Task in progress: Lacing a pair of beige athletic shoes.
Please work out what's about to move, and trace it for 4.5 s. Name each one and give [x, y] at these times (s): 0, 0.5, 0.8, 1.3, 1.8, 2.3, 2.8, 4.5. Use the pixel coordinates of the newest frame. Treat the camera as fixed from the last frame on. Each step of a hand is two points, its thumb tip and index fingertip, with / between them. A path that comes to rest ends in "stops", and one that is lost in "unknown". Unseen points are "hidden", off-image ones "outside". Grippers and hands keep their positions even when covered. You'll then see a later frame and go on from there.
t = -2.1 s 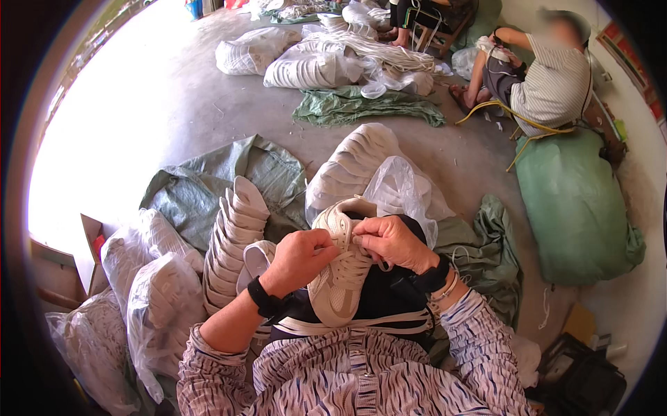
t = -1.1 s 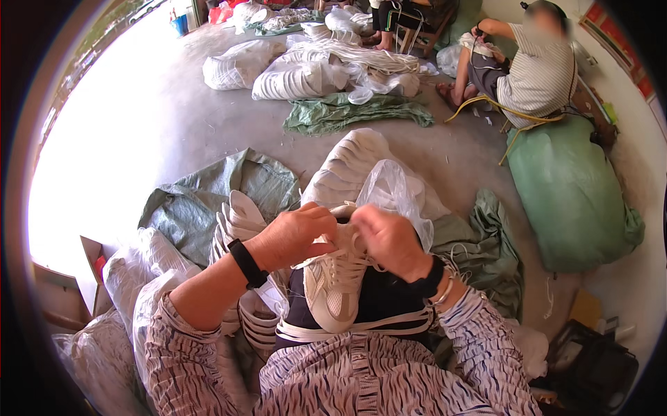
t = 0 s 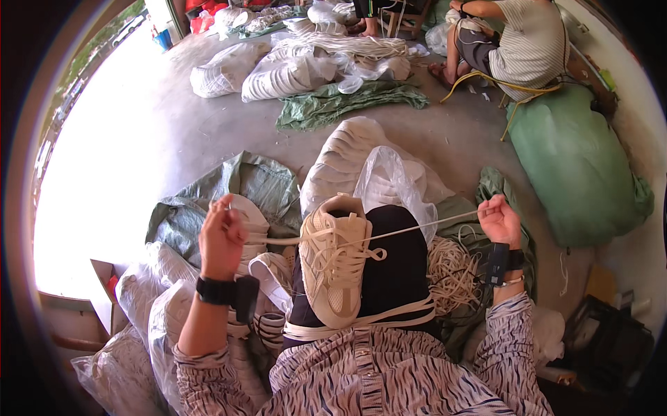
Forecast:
flat beige shoelace: [342, 252] [342, 253] [341, 250] [341, 253] [340, 251] [341, 252] [342, 253] [326, 254]
left hand: [221, 204]/[235, 204] [318, 251]/[312, 259] [310, 240]/[304, 251] [297, 233]/[294, 242] [283, 210]/[289, 210] [271, 194]/[276, 188] [192, 182]/[195, 170] [184, 237]/[193, 236]
right hand: [497, 193]/[496, 191] [376, 224]/[372, 234] [436, 203]/[430, 207] [358, 260]/[364, 253] [371, 259]/[371, 250] [374, 241]/[377, 239] [368, 264]/[380, 264] [366, 245]/[371, 244]

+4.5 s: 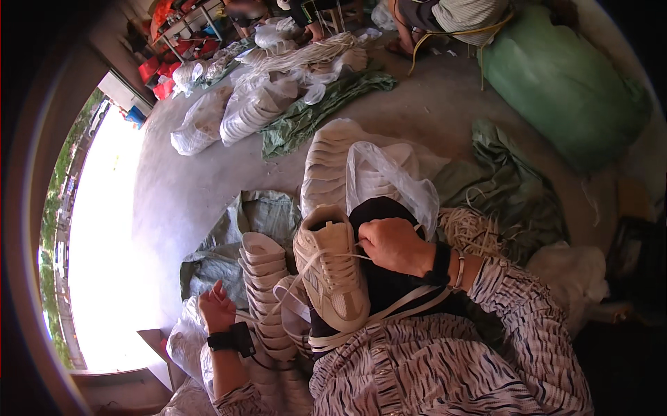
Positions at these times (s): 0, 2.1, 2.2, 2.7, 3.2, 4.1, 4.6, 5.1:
beige athletic shoe: [330, 268] [338, 271] [342, 273] [338, 270] [334, 285] [333, 271] [331, 268] [328, 262]
flat beige shoelace: [333, 262] hidden hidden hidden hidden [325, 262] [324, 248] [327, 248]
left hand: [210, 283]/[217, 280] [333, 244]/[347, 228] [341, 238]/[348, 222] [332, 230]/[334, 229] [323, 233]/[327, 225] [299, 231]/[306, 225] [316, 230]/[320, 218] [283, 242]/[296, 244]
right hand: [362, 244]/[367, 241] [362, 245]/[353, 237] [360, 243]/[354, 235] [333, 230]/[334, 225] [334, 221]/[330, 216] [327, 241]/[324, 238] [319, 152]/[313, 146] [379, 144]/[363, 147]

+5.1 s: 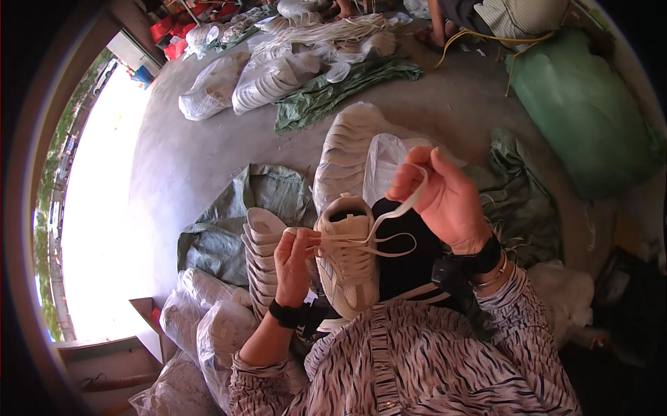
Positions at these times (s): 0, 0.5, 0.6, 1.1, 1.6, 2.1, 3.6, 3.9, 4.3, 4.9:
left hand: [303, 232]/[315, 234] [306, 245]/[319, 247] [316, 244]/[324, 244] [311, 283]/[322, 294] [330, 245]/[323, 242] [286, 238]/[297, 238] [321, 240]/[322, 243] [324, 242]/[324, 249] [327, 243]/[325, 249] [334, 236]/[332, 247]
right hand: [429, 156]/[412, 155] [440, 178]/[431, 173] [417, 188]/[407, 182] [405, 205]/[399, 200] [398, 212]/[392, 207] [382, 231]/[383, 228] [363, 201]/[363, 200] [395, 156]/[402, 156] [344, 233]/[339, 229] [348, 228]/[346, 226]

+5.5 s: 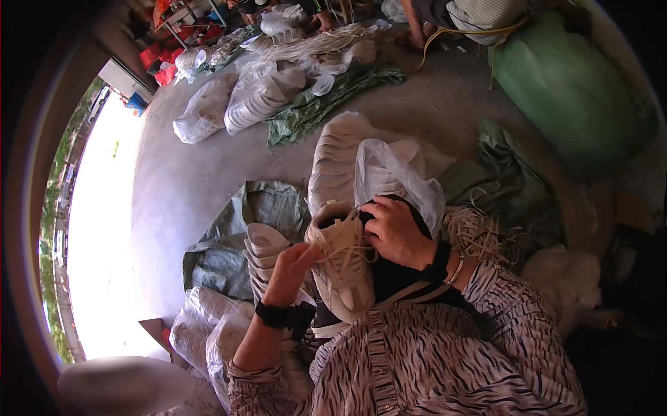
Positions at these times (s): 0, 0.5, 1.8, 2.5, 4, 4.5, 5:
beige athletic shoe: [341, 262] [338, 262] [262, 299] [326, 237] [318, 247] stops
flat beige shoelace: [346, 254] [345, 256] [238, 314] [310, 250] hidden hidden hidden
beige athletic shoe: [267, 238] [267, 238] [267, 238] [267, 238] [268, 219] [275, 214] [268, 200]
left hand: [314, 247]/[322, 258] [309, 253]/[317, 256] [223, 274]/[237, 260] [258, 257]/[279, 243] [291, 247]/[277, 237] [288, 236]/[291, 233] [278, 238]/[276, 218]
right hand: [370, 237]/[373, 232] [384, 241]/[384, 235] [359, 259]/[350, 252] [338, 222]/[335, 214] [410, 242]/[408, 246] [420, 247]/[415, 254] [386, 236]/[381, 240]

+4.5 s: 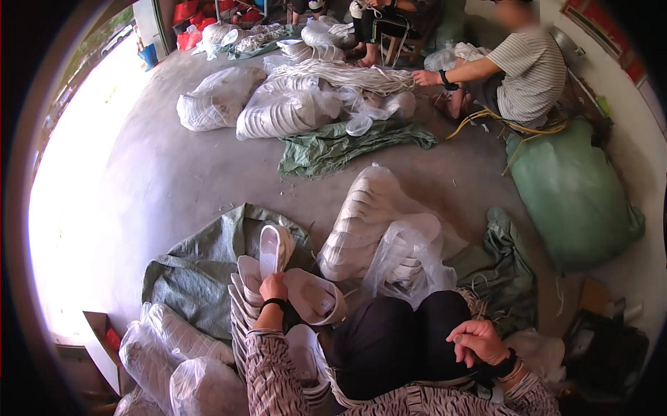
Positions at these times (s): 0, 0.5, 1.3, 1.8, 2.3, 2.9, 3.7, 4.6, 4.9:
beige athletic shoe: [274, 252] [341, 282] [357, 302] [346, 315] [395, 354] [403, 371] [419, 367] [405, 373] [405, 373]
flat beige shoelace: hidden hidden hidden hidden hidden hidden hidden [438, 366] [454, 335]
left hand: [282, 278]/[285, 275] [323, 314]/[325, 290] [306, 334]/[321, 324] [311, 343]/[312, 326] [341, 357]/[350, 353] [374, 334]/[353, 293] [380, 325]/[360, 285] [435, 375]/[437, 363] [384, 386]/[389, 385]
right hand: [458, 337]/[451, 342] [432, 324]/[422, 325] [339, 330]/[330, 314] [375, 389]/[357, 379] [409, 288]/[404, 267] [404, 317]/[401, 303] [412, 329]/[407, 309] [449, 366]/[444, 360] [531, 284]/[530, 272]

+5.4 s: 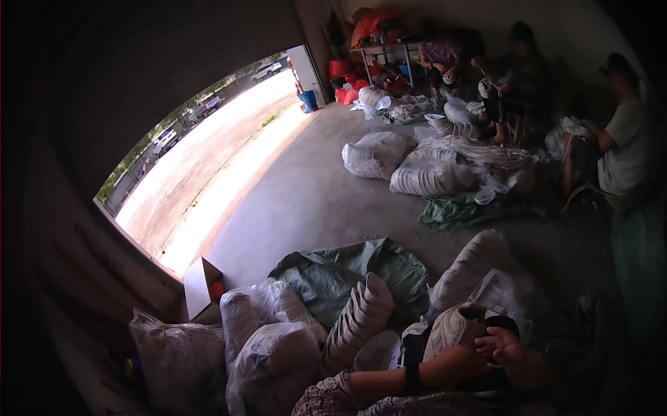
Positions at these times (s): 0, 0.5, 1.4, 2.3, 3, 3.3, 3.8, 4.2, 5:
beige athletic shoe: [454, 335] [454, 335] [463, 343] [456, 342] [456, 341] [456, 344] [454, 340] [454, 343] [443, 344]
flat beige shoelace: [490, 365] [488, 371] [457, 343] [453, 362] [452, 361] [457, 364] [460, 365] [462, 366] [457, 355]
left hand: [471, 373]/[480, 367] [455, 379]/[460, 374] [441, 357]/[435, 352] [446, 360]/[437, 349] [440, 364]/[441, 351] [437, 370]/[453, 359] [451, 363]/[460, 363] [439, 362]/[445, 354] [259, 274]/[251, 260]
right hand: [496, 352]/[492, 336] [513, 370]/[514, 364] [475, 329]/[474, 328] [464, 365]/[465, 364] [461, 364]/[465, 361] [461, 364]/[464, 362] [460, 363]/[460, 359] [468, 371]/[470, 369] [614, 342]/[616, 328]

